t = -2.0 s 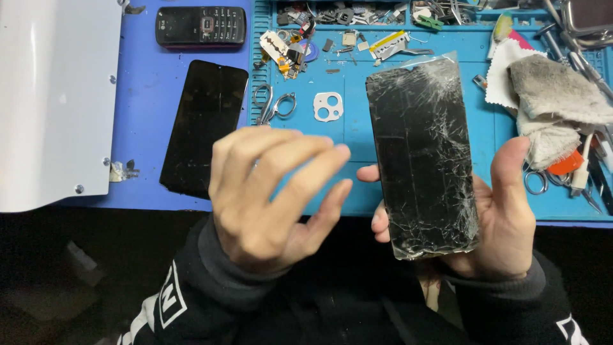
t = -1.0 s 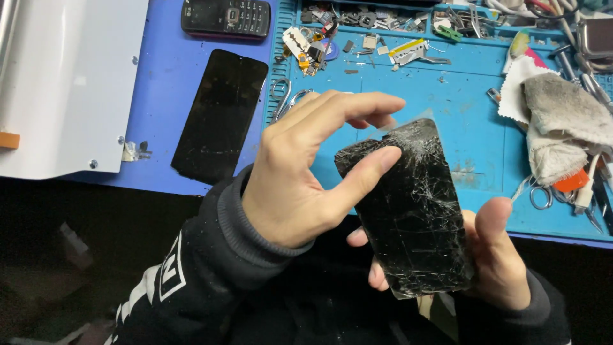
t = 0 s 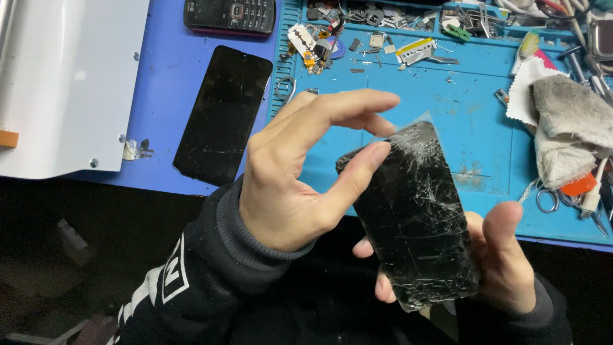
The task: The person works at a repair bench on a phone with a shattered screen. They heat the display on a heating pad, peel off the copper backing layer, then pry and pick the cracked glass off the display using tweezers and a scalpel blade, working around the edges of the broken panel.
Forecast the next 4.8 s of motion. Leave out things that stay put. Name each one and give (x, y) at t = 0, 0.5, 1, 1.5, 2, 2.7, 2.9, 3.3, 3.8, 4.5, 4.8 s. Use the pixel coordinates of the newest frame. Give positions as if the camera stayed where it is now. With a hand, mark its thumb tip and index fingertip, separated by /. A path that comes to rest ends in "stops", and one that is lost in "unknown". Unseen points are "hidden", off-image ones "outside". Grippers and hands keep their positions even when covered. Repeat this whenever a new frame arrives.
shattered phone display: (410, 217) (403, 206) (387, 217) (389, 203) (389, 200) (392, 195) (394, 196) (397, 188) (396, 199) (392, 185) (394, 184)
left hand: (378, 152)/(380, 108) (388, 166)/(393, 147) (387, 163)/(404, 146) (390, 158)/(402, 144) (388, 156)/(400, 138) (387, 151)/(398, 136) (385, 145)/(399, 133) (376, 133)/(393, 130) (365, 143)/(388, 141) (378, 159)/(381, 105) (381, 160)/(384, 111)
right hand: (518, 201)/(381, 205) (496, 222)/(372, 209) (443, 144)/(434, 133) (436, 142)/(433, 139) (433, 142)/(438, 136) (438, 135)/(444, 132) (442, 134)/(450, 134) (442, 136)/(441, 107) (437, 151)/(439, 122) (431, 145)/(445, 125) (431, 143)/(446, 123)

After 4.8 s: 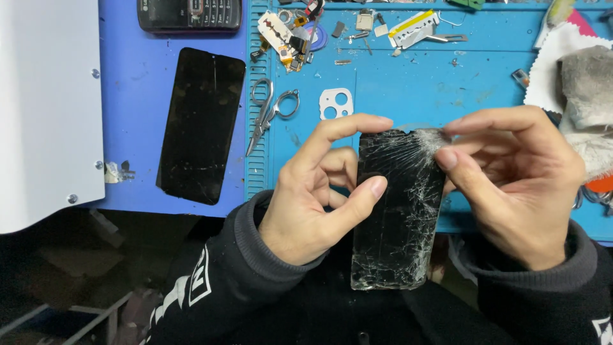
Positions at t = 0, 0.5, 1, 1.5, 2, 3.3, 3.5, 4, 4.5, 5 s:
shattered phone display: (398, 209) (392, 214) (394, 223) (378, 236) (375, 238) (381, 233) (382, 232) (382, 228) (367, 230) (366, 230)
left hand: (381, 187)/(382, 122) (397, 204)/(393, 124) (400, 204)/(405, 165) (392, 190)/(399, 167) (391, 191)/(396, 173) (399, 192)/(401, 174) (398, 190)/(399, 174) (405, 206)/(411, 176) (400, 201)/(402, 185) (397, 200)/(399, 182)
right hand: (444, 152)/(465, 125) (426, 145)/(440, 134) (437, 153)/(444, 153) (429, 170)/(423, 159) (432, 182)/(418, 167) (430, 197)/(428, 184) (438, 180)/(442, 165) (417, 174)/(431, 170) (448, 173)/(432, 180) (428, 180)/(434, 181)

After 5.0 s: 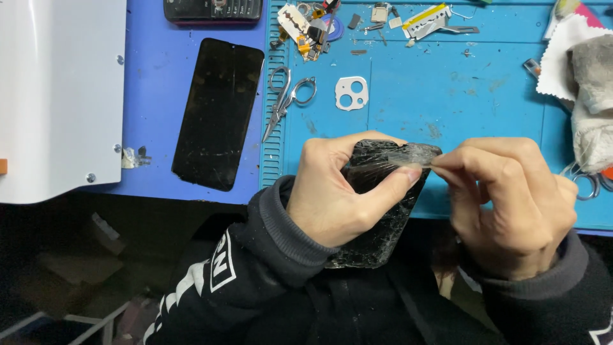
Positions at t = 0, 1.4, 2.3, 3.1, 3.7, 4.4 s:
shattered phone display: (382, 205) (377, 204) (375, 201) (375, 197) (385, 181) (422, 204)
left hand: (414, 173)/(416, 158) (413, 175)/(418, 155) (409, 173)/(407, 154) (397, 165)/(382, 119) (395, 150)/(383, 118) (404, 144)/(410, 132)
right hand: (444, 159)/(451, 156) (434, 165)/(443, 153) (426, 184)/(434, 169) (417, 185)/(434, 170) (412, 189)/(437, 137) (440, 194)/(440, 159)

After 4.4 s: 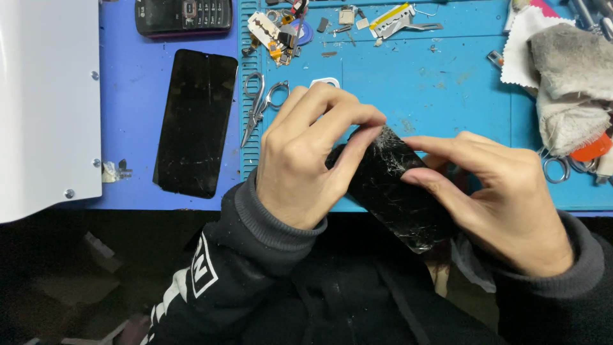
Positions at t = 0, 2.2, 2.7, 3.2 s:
shattered phone display: (395, 187) (385, 162) (388, 163) (427, 177)
left hand: (370, 130)/(373, 117) (348, 135)/(357, 123) (349, 136)/(357, 129) (378, 136)/(396, 117)

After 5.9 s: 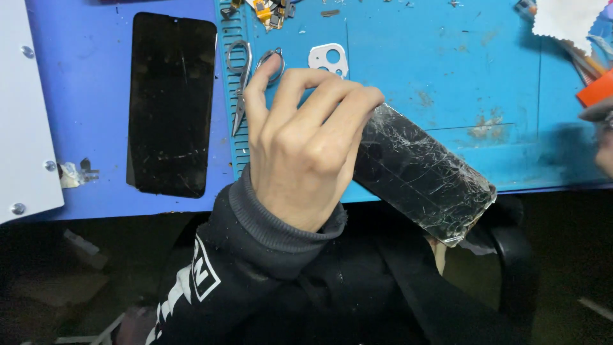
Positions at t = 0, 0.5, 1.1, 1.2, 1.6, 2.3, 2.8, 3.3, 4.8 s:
shattered phone display: (414, 172) (410, 175) (406, 179) (405, 180) (412, 184) (429, 179) (428, 180) (412, 177) (419, 177)
small silver folding scissors: hidden (446, 111) (419, 115) (420, 115) (410, 117) (403, 96) (403, 96) (408, 102) (384, 106)
left hand: (358, 112)/(366, 103) (361, 112)/(365, 108) (349, 119)/(365, 102) (346, 120)/(365, 105) (355, 118)/(363, 107) (369, 106)/(376, 82) (366, 104)/(376, 64) (358, 107)/(361, 66) (359, 101)/(358, 63)

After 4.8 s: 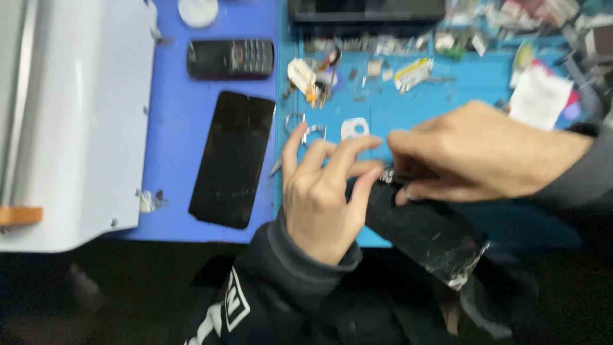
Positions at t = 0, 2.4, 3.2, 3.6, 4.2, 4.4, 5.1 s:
shattered phone display: (421, 230) (416, 213) (392, 245) (409, 243) (382, 230) (392, 233) (405, 247)
small silver folding scissors: (393, 177) (463, 172) stops
left hand: (375, 171)/(375, 146) (402, 249)/(425, 242) (393, 278)/(401, 280) (410, 272)/(418, 277) (372, 265)/(386, 257) (381, 264)/(401, 251) (380, 255)/(398, 235)

